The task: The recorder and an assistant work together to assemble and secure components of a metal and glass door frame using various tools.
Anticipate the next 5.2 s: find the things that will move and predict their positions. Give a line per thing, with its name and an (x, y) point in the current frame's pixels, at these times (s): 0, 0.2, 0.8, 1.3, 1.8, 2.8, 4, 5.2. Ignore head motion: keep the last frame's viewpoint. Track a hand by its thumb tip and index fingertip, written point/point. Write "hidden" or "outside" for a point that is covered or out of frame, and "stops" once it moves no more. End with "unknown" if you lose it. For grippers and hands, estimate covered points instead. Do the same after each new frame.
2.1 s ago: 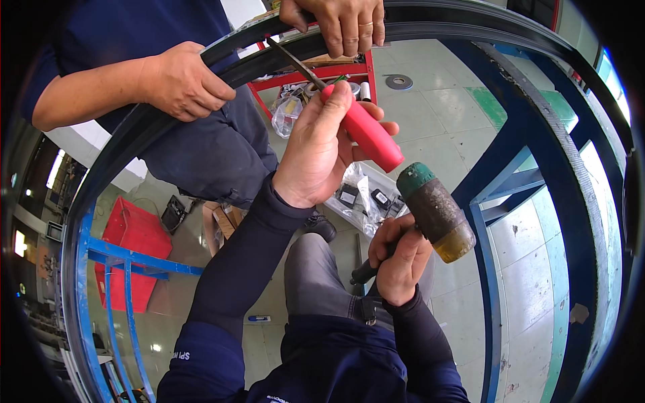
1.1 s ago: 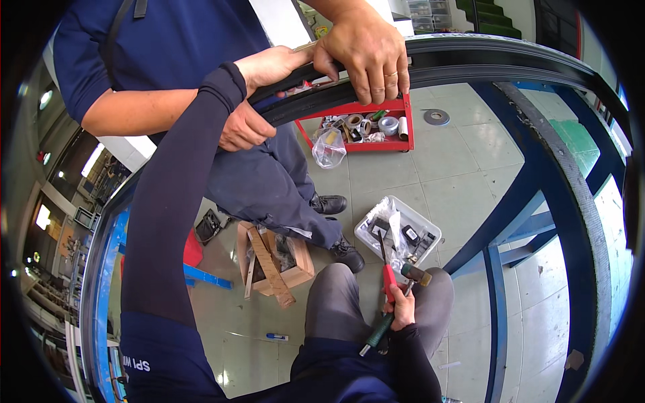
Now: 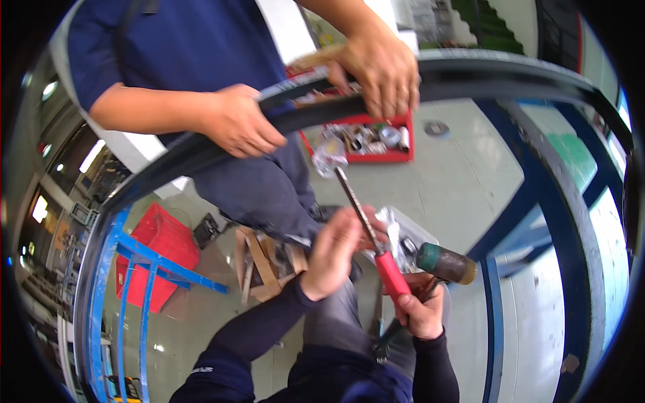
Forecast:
red-handled metal file: (378, 247) (374, 200) (352, 167) (344, 171) (344, 170) (337, 175) (343, 182) (372, 186)
mallet with green and yellow head: (422, 295) (419, 262) (395, 234) (389, 231) (388, 234) (375, 225) (379, 339) (437, 256)
left hand: (354, 218)/(371, 209) (363, 173)/(376, 171) (342, 133)/(357, 137) (334, 134)/(351, 138) (334, 131)/(351, 136) (367, 174)/(353, 164) (367, 193)/(359, 187) (404, 189)/(387, 191)
right hand: (403, 295)/(395, 283) (396, 252)/(396, 237) (365, 222)/(371, 207) (356, 222)/(361, 209) (350, 220)/(355, 208) (378, 225)/(364, 224) (379, 337)/(375, 323) (382, 252)/(416, 220)

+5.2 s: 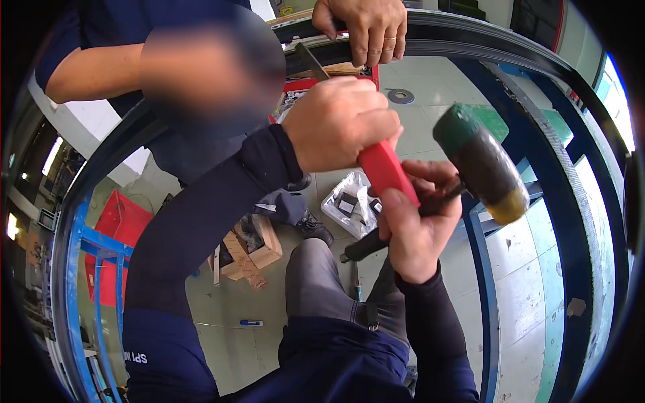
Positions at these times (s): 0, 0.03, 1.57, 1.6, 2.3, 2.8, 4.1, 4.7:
red-handled metal file: (357, 125) (357, 121) (355, 166) (360, 183) (340, 133) (335, 113) (365, 223) (361, 249)
mallet with green and yellow head: (438, 199) (436, 198) (409, 289) (412, 292) (407, 243) (405, 264) (403, 283) (392, 288)
left hand: (392, 129)/(375, 130) (390, 126)/(374, 127) (383, 181)/(373, 179) (389, 206)/(382, 206) (368, 134)/(359, 135) (362, 107)/(349, 110) (381, 250)/(382, 244) (288, 37)/(288, 16)
right hand: (376, 199)/(408, 162) (374, 194)/(407, 158) (425, 317)/(409, 269) (429, 318)/(414, 264) (417, 251)/(381, 218) (424, 268)/(379, 251) (381, 299)/(393, 249) (371, 290)/(377, 266)

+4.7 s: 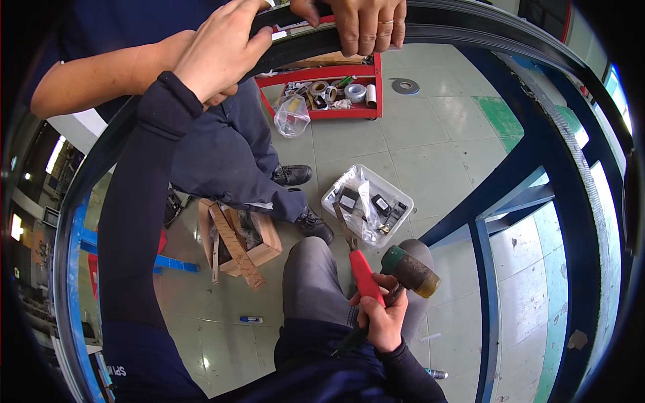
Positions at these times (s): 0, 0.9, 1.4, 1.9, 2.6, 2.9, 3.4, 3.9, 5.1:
red-handled metal file: (357, 256) (361, 257) (370, 259) (433, 272) (432, 340) (419, 324) hidden hidden hidden
mallet with green and yellow head: (389, 299) (395, 300) (395, 300) (441, 315) (425, 343) (400, 326) hidden hidden hidden
long black frame profile: (280, 16) (287, 16) (286, 19) hidden hidden hidden (296, 12) (278, 20) hidden
left hand: (268, 27)/(269, 3) (276, 21)/(269, 8) (281, 20)/(286, 0) outside/(285, 17) (475, 132)/(452, 149) (414, 92)/(397, 112) outside/(270, 36) outside/(277, 35) unknown
right hand: (366, 300)/(373, 275) (367, 302)/(377, 279) (372, 296)/(383, 279) (434, 305)/(444, 287) (411, 350)/(421, 347) (393, 335)/(403, 331) (437, 250)/(442, 241) (253, 85)/(285, 37) (337, 157)/(343, 121)

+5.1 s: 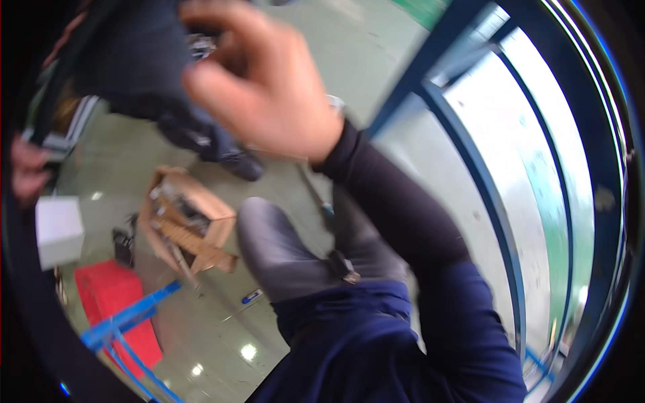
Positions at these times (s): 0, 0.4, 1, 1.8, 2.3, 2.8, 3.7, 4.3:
red-handled metal file: hidden (432, 237) (437, 243) (207, 62) (169, 29) (181, 23) outside outside
right hand: (226, 84)/(216, 38) (411, 263)/(417, 264) (428, 243)/(437, 240) (246, 120)/(240, 66) (186, 58)/(191, 36) (205, 38)/(201, 16) outside outside

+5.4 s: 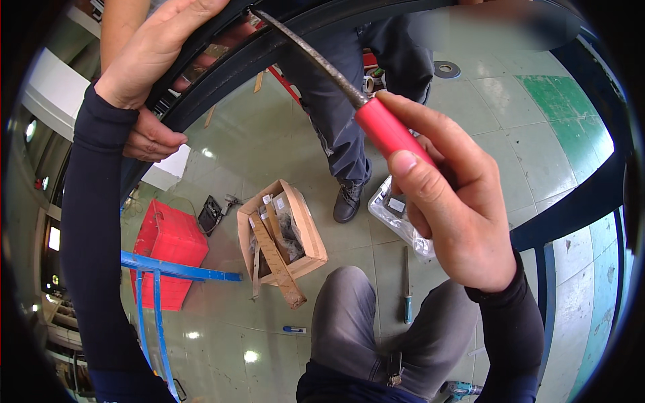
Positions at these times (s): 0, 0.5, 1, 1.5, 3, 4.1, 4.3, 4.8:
red-handled metal file: (361, 104) (396, 57) (380, 69) (373, 79) (399, 51) (400, 49) (398, 45) (401, 32)
long black frame profile: (232, 14) (225, 18) (199, 28) (208, 33) outside outside outside outside
left hand: outside/(237, 15) outside/(238, 12) outside/(228, 14) outside/(261, 14) outside/(260, 9) outside outside outside
right hand: (399, 156)/(386, 101) (445, 113)/(419, 57) (421, 136)/(414, 71) (420, 135)/(407, 76) (451, 106)/(426, 52) (455, 99)/(429, 51) (455, 95)/(430, 46) (461, 74)/(431, 27)

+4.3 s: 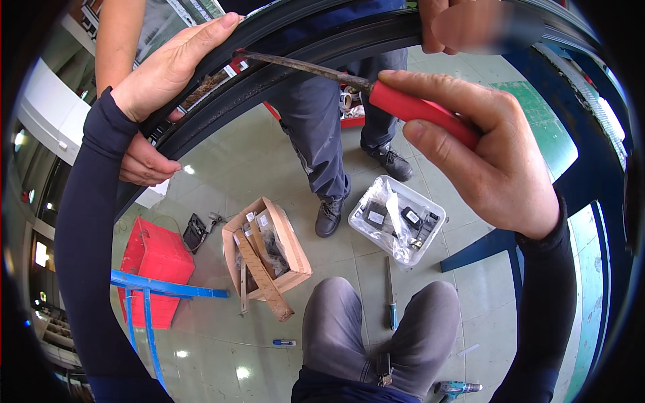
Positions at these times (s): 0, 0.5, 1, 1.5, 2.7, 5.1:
red-handled metal file: (367, 88) (367, 76) (365, 72) (360, 69) (342, 54) (470, 362)
long black frame profile: (277, 19) (289, 14) (294, 12) (298, 12) (369, 1) hidden
left hand: (219, 23)/(236, 21) outside/(351, 15) outside/(361, 11) outside/(382, 13) (356, 62)/(364, 32) unknown
right hand: (414, 129)/(395, 86) (422, 108)/(397, 67) (425, 98)/(394, 57) (419, 92)/(391, 53) unknown

